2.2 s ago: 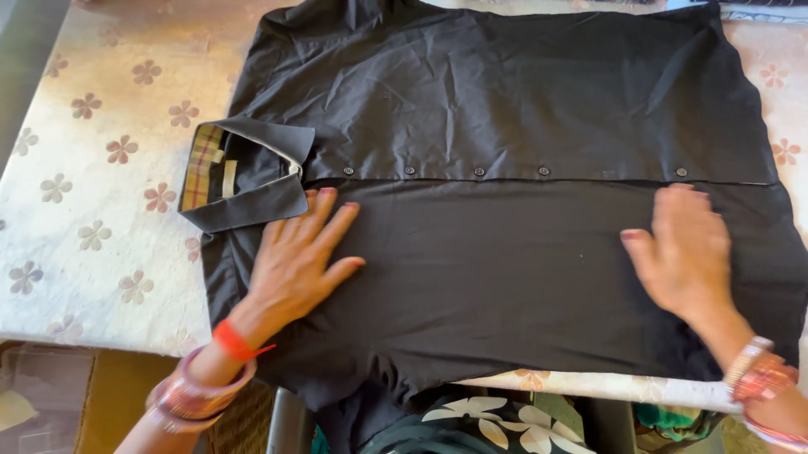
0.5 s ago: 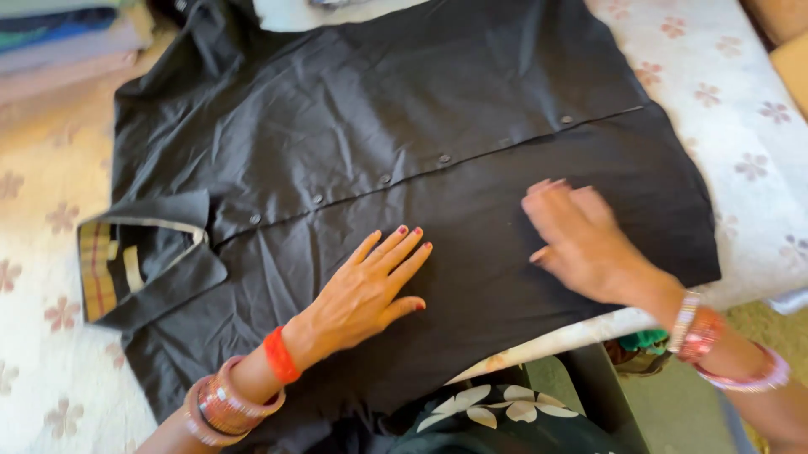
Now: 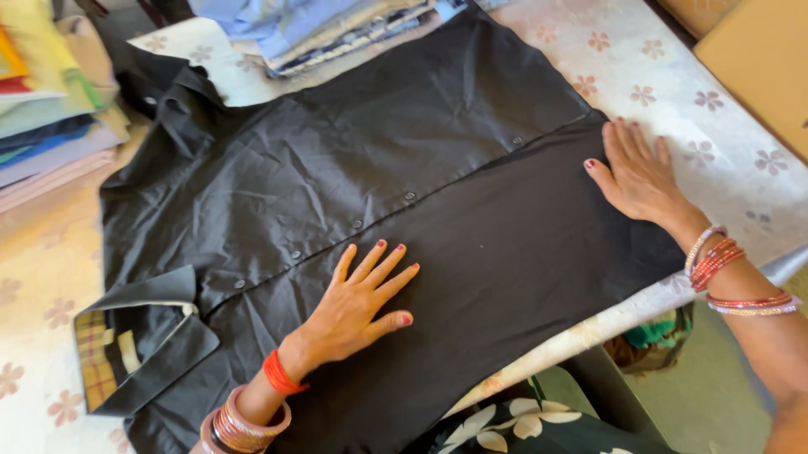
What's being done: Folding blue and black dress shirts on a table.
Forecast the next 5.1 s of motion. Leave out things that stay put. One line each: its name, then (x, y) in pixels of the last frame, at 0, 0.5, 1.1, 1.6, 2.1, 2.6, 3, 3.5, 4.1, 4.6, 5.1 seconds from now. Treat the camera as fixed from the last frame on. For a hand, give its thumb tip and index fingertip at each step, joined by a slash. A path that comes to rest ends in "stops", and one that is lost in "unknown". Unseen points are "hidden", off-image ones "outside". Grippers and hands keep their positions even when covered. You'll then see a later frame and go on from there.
left hand: (408, 316)/(413, 260) (355, 198)/(336, 159) (346, 189)/(324, 157) stops
right hand: (592, 165)/(613, 124) (411, 201)/(400, 158) (521, 79)/(544, 43) (402, 103)/(405, 70) (514, 44)/(544, 22) (392, 160)/(386, 116) (536, 83)/(549, 53) (533, 101)/(572, 79) (548, 95)/(574, 98) (570, 91)/(592, 90) (613, 157)/(624, 148)

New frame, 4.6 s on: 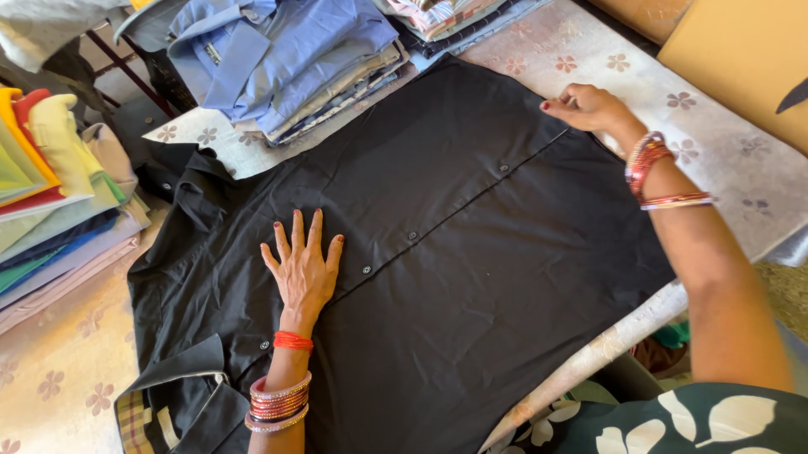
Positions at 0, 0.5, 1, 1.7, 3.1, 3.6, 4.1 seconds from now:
left hand: (341, 239)/(316, 212) (340, 239)/(317, 212) (337, 239)/(313, 212) (333, 240)/(310, 212) (321, 240)/(289, 214) (226, 222)/(200, 231) (129, 299)/(116, 306)
right hand: (545, 111)/(566, 105) (599, 166)/(608, 156) (596, 152)/(611, 142) (595, 148)/(603, 115) (476, 77)/(493, 47) unknown

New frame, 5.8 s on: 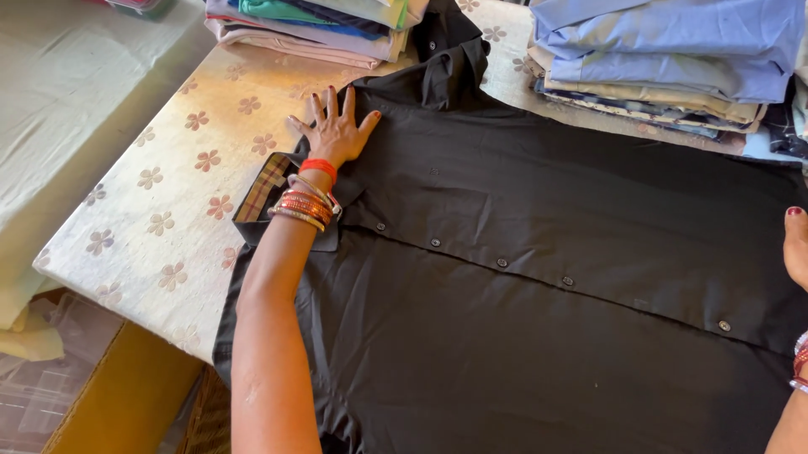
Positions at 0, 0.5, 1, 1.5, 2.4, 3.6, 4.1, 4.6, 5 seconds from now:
black dress shirt with plaid-lined collar: (510, 275) (510, 275) (510, 275) (510, 275) (510, 275) (510, 275) (510, 275) (545, 273) (557, 272)
left hand: (381, 112)/(347, 83) (475, 205)/(456, 153) (419, 162)/(388, 127) (502, 112)/(499, 83) (446, 154)/(416, 111) (388, 134)/(378, 107) stops

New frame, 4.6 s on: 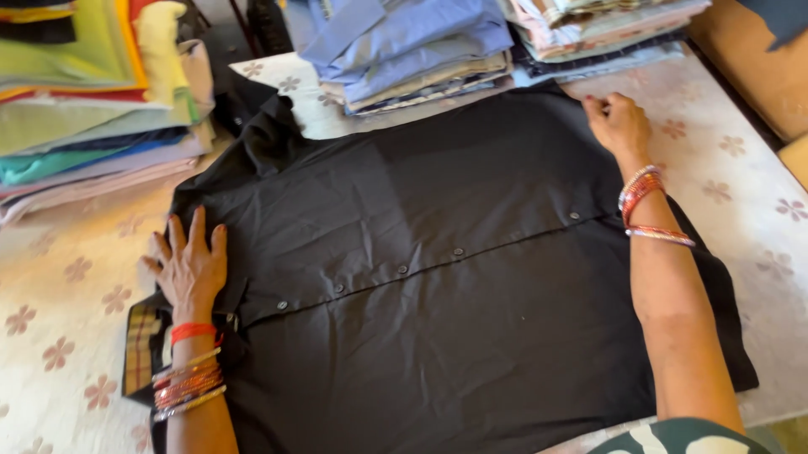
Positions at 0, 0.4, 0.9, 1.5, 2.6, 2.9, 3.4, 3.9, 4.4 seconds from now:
left hand: (222, 227)/(198, 207) (221, 227)/(197, 206) (220, 230)/(195, 209) (219, 232)/(195, 211) (219, 232)/(194, 211) (219, 231)/(194, 210) (221, 229)/(198, 211) (358, 137)/(347, 123) (347, 135)/(342, 117)
right hand: (587, 99)/(600, 108) (594, 91)/(603, 114) (586, 104)/(590, 96) (588, 106)/(593, 99) (592, 106)/(598, 103) (595, 103)/(594, 100) (587, 106)/(589, 110) (584, 99)/(590, 103) (585, 99)/(592, 101)

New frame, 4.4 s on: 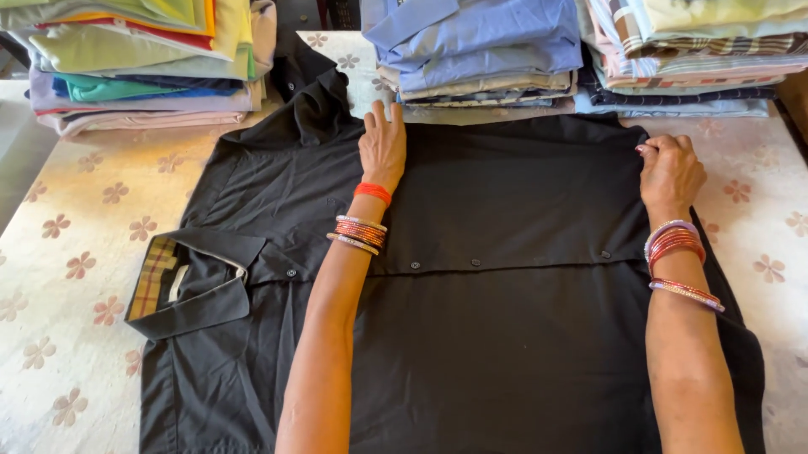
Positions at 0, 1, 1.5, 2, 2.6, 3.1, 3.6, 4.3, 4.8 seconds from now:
left hand: (394, 130)/(393, 112) (477, 212)/(466, 164) (476, 210)/(466, 162) (476, 209)/(464, 161) (472, 209)/(461, 161) (459, 201)/(451, 156) (455, 188)/(435, 148) (408, 207)/(400, 172) (251, 193)/(238, 163)
right hand: (642, 146)/(649, 148) (599, 145)/(623, 122) (609, 124)/(607, 119) (595, 114)/(601, 114) (595, 113)/(604, 112) (458, 200)/(467, 164) (644, 161)/(682, 142) (472, 215)/(489, 188) (653, 210)/(657, 215)

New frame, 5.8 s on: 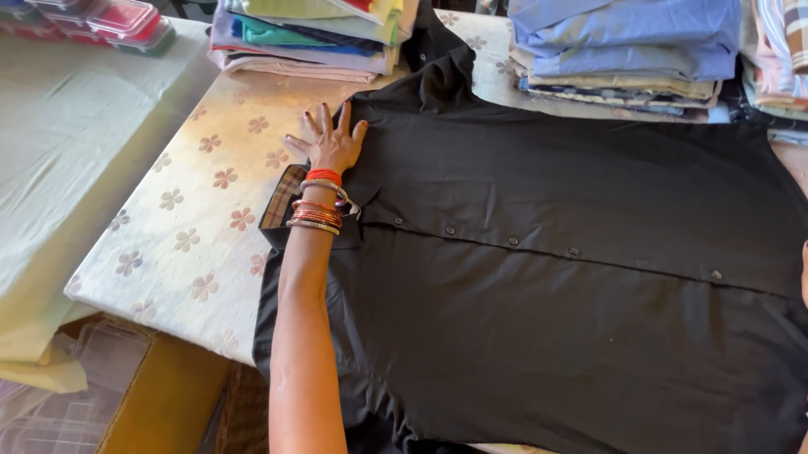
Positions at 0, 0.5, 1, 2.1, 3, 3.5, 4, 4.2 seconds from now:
left hand: (366, 122)/(346, 101) (476, 186)/(468, 145) (457, 285)/(477, 242) (472, 382)/(505, 326) (478, 354)/(504, 294) (474, 344)/(500, 297) stops

